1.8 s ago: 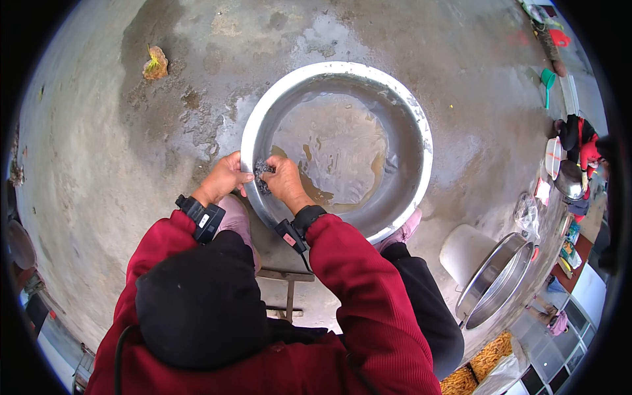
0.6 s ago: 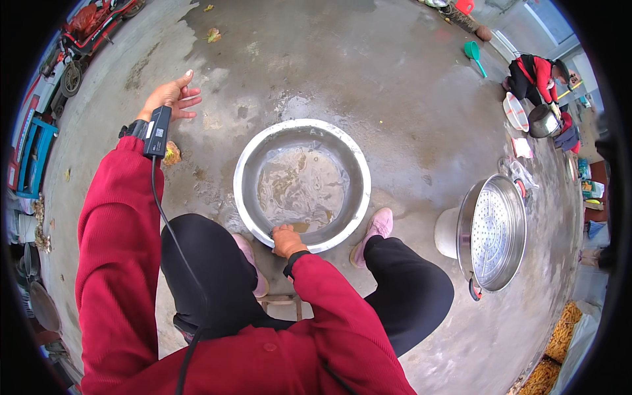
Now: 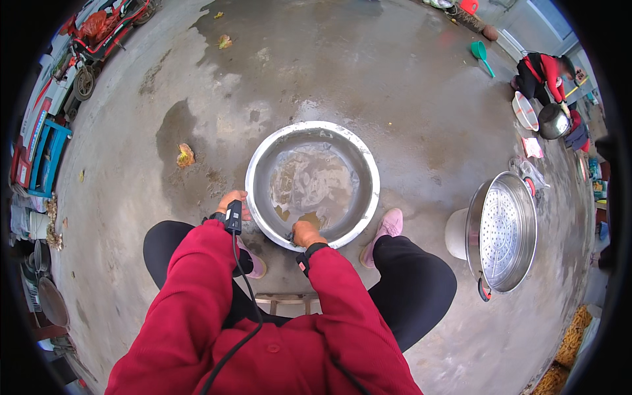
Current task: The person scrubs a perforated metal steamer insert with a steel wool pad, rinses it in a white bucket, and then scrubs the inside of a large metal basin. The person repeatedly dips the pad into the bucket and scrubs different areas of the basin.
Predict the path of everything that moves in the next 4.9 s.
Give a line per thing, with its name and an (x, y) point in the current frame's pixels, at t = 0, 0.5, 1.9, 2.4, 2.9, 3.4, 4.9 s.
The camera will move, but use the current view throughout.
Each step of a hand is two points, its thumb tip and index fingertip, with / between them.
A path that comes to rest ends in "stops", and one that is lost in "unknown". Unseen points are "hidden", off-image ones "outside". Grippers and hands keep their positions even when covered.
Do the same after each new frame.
steel wool pad: (292, 236) (272, 231) (268, 227) (274, 225) (277, 226) (271, 227) (284, 232)
left hand: (245, 191)/(245, 197) (247, 209)/(251, 210) stops
right hand: (298, 236)/(295, 231) (272, 231)/(272, 226) (270, 228)/(272, 225) (273, 222)/(275, 220) (277, 225)/(281, 219) (275, 231)/(273, 221) (280, 226)/(281, 222)

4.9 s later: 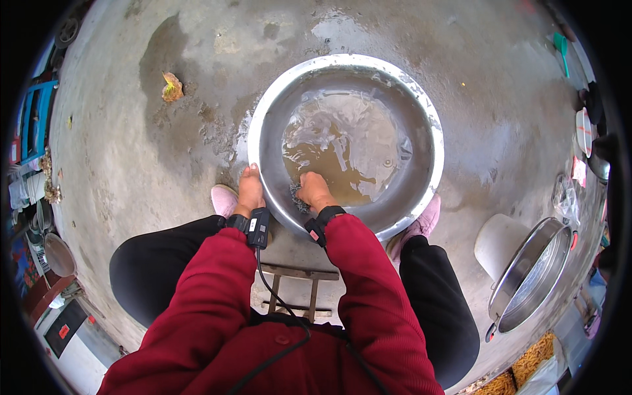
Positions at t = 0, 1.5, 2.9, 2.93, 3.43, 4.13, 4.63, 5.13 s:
steel wool pad: (298, 197) (282, 177) (276, 178) (277, 176) (273, 177) (277, 180) (293, 194) (268, 175)
right hand: (294, 188)/(296, 183) (284, 175)/(287, 165) (281, 177)/(281, 169) (282, 175)/(283, 167) (279, 177)/(282, 170) (284, 177)/(286, 174) (291, 187)/(292, 181) (274, 170)/(271, 162)

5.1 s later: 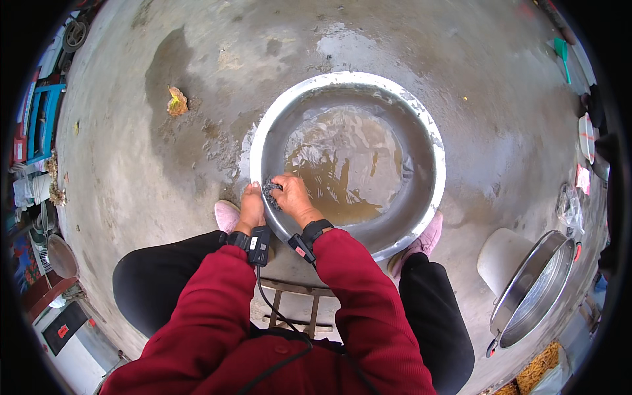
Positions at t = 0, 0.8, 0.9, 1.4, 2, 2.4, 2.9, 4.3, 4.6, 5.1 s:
steel wool pad: (271, 193) (270, 181) (276, 178) (269, 180) (274, 148) (276, 150) (272, 165) (273, 162) (276, 165) (273, 182)
right hand: (276, 188)/(274, 180) (275, 176)/(277, 170) (277, 176)/(281, 170) (272, 178)/(276, 172) (274, 155)/(279, 148) (278, 156)/(280, 147) (276, 169)/(275, 163) (281, 172)/(277, 161) (282, 177)/(279, 166) (279, 180)/(276, 168)

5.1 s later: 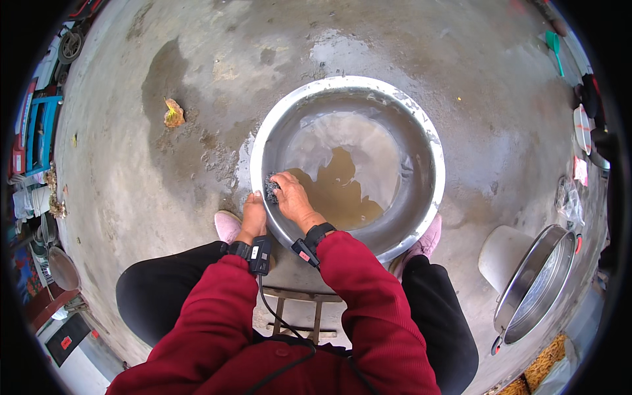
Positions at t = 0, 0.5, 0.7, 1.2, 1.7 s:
steel wool pad: (272, 190) (283, 174) (281, 168) (294, 208) (283, 203)
right hand: (278, 187)/(273, 175) (290, 178)/(288, 164) (289, 181)/(286, 161) (305, 214)/(296, 202) (288, 208)/(283, 198)

